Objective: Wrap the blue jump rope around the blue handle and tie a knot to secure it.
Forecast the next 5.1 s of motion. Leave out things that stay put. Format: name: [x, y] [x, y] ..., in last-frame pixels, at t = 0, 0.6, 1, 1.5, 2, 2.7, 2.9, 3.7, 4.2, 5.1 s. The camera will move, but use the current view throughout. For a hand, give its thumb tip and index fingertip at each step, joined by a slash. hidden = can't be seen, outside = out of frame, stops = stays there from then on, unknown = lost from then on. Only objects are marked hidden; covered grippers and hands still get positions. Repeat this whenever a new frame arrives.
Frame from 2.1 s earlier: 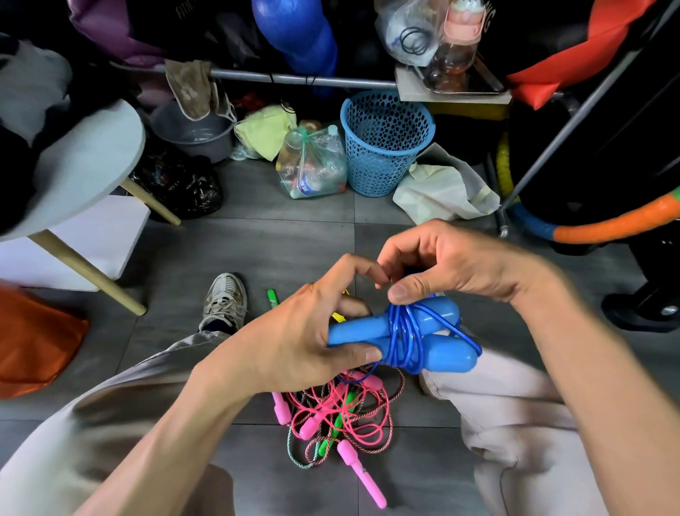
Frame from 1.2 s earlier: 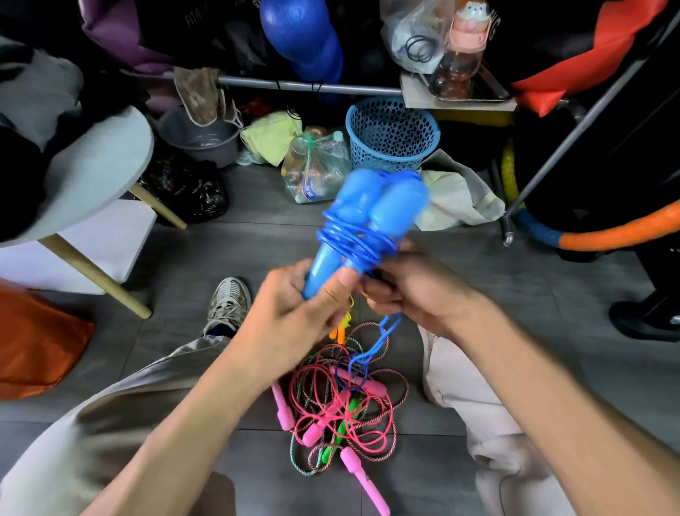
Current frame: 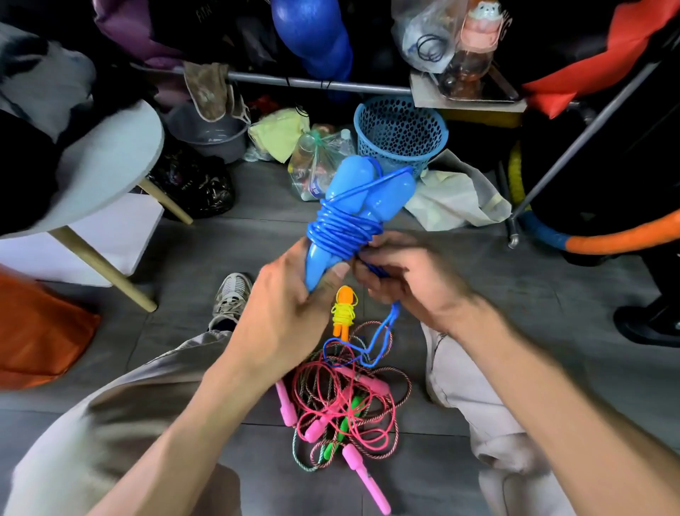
blue jump rope: [346, 226] [381, 259] [376, 239] [362, 243] [355, 241] [346, 240] [367, 248] [369, 248] [364, 249] [359, 233]
left hand: [342, 261]/[333, 268] [344, 319]/[349, 299] [361, 272]/[380, 307] [361, 288]/[336, 309] [354, 292]/[330, 291] [340, 274]/[322, 282] [334, 307]/[337, 295] [363, 273]/[387, 315] [363, 270]/[354, 304] [375, 297]/[373, 297]
right hand: [352, 257]/[352, 272] [348, 254]/[361, 278] [352, 260]/[336, 261] [353, 262]/[347, 270] [331, 263]/[329, 271] [348, 260]/[353, 289] [352, 254]/[355, 283] [375, 247]/[345, 291] [372, 248]/[379, 282] [363, 259]/[361, 278]

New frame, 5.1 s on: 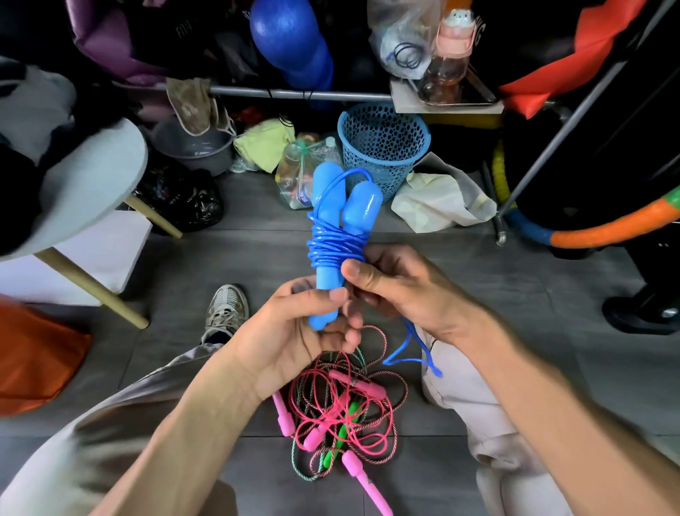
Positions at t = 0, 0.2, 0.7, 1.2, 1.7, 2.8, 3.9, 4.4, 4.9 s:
blue jump rope: [338, 243] [337, 247] [347, 235] [353, 252] [364, 245] [366, 250] [338, 261] [336, 250] [300, 308]
left hand: [354, 305]/[355, 304] [349, 298]/[361, 308] [348, 265]/[363, 292] [341, 296]/[316, 288] [335, 269]/[362, 299] [354, 293]/[331, 295] [340, 291]/[306, 253] [344, 292]/[322, 227] [309, 372]/[283, 278]
right hand: [344, 267]/[343, 287] [346, 271]/[342, 286] [357, 257]/[336, 272] [346, 281]/[360, 288] [370, 250]/[358, 282] [352, 254]/[373, 270] [361, 275]/[364, 272] [348, 268]/[355, 248] [308, 286]/[320, 282]

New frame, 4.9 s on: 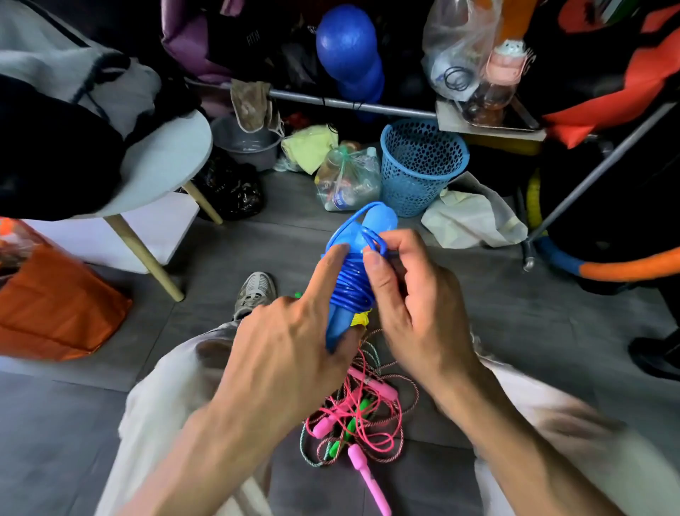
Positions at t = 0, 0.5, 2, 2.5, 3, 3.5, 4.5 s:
blue jump rope: [354, 277] outside outside outside outside outside outside
left hand: [352, 335]/[340, 251] [348, 477]/[311, 382] [361, 415]/[364, 413] [371, 416]/[361, 407] [364, 419]/[364, 412] [371, 419]/[355, 413] [372, 398]/[381, 384]
right hand: [367, 255]/[375, 255] [342, 383]/[359, 404] [393, 400]/[372, 392] [396, 393]/[391, 389] [382, 438]/[385, 414] [390, 421]/[401, 420] [447, 401]/[435, 402]

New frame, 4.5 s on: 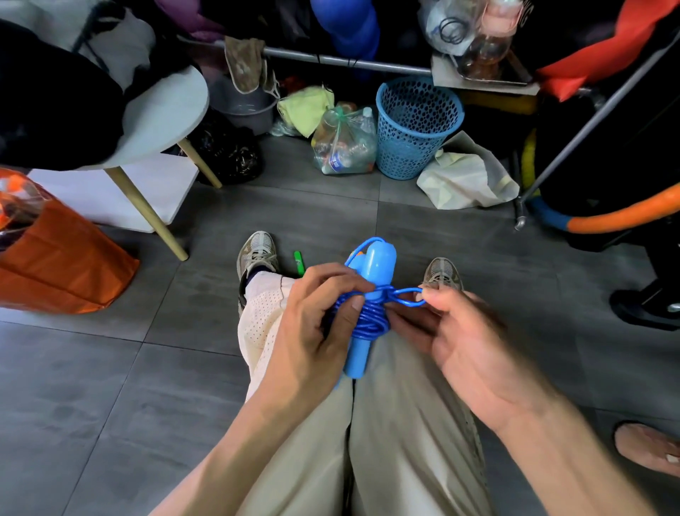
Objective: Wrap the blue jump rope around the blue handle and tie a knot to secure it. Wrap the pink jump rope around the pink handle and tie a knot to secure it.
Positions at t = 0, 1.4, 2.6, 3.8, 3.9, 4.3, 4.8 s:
blue jump rope: [368, 306] [390, 218] [400, 192] stops
pink jump rope with striped cord: [363, 409] [363, 409] [352, 390] [365, 210] [393, 212] [314, 197] [358, 230]
left hand: [357, 295]/[366, 286] [323, 232]/[326, 226] [311, 240]/[332, 249] [383, 214]/[381, 213] [401, 227]/[394, 223] [343, 175]/[345, 186] [391, 219]/[395, 242]
right hand: [419, 293]/[409, 293] [392, 241]/[403, 249] [353, 422]/[346, 409] [395, 211]/[390, 207] [400, 214]/[396, 183] [362, 225]/[365, 256] [456, 152]/[424, 170]

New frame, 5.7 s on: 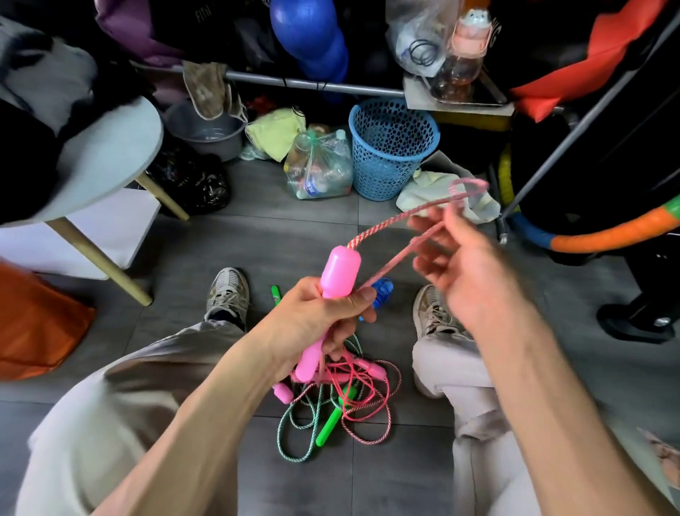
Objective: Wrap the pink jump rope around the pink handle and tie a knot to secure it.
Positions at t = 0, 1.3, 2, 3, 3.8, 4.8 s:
pink jump rope with striped cord: [331, 300] [327, 295] [325, 293] [322, 292] stops
left hand: [373, 294]/[370, 322] [371, 281]/[371, 307] [369, 280]/[370, 304] [364, 278]/[364, 303] [370, 283]/[359, 309] [365, 285]/[360, 310]
right hand: [441, 205]/[423, 214] [479, 197]/[445, 206] [412, 227]/[373, 249] [456, 212]/[430, 219] [386, 239]/[368, 256] [369, 268]/[344, 271]

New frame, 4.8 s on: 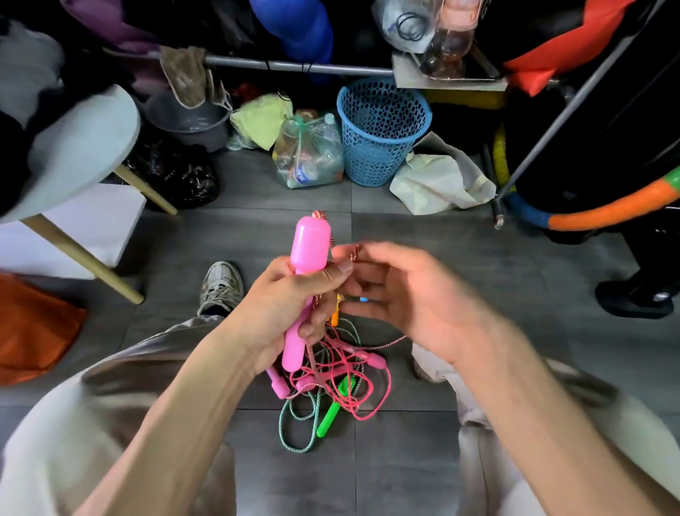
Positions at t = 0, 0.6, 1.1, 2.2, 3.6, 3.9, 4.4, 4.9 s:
pink jump rope with striped cord: [306, 285] [302, 284] [303, 285] [307, 285] [323, 307] [332, 313] [303, 298] [318, 281]
left hand: [355, 271]/[350, 298] [350, 269]/[350, 293] [350, 270]/[351, 294] [352, 267]/[356, 292] [367, 283]/[368, 303] [371, 307]/[386, 296] [315, 242]/[325, 243] [342, 256]/[354, 258]
right hand: [359, 253]/[333, 258] [357, 256]/[335, 256] [400, 229]/[381, 229] [455, 194]/[424, 197] [454, 209]/[438, 211] [499, 202]/[479, 199] [301, 300]/[299, 302] [332, 259]/[330, 247]

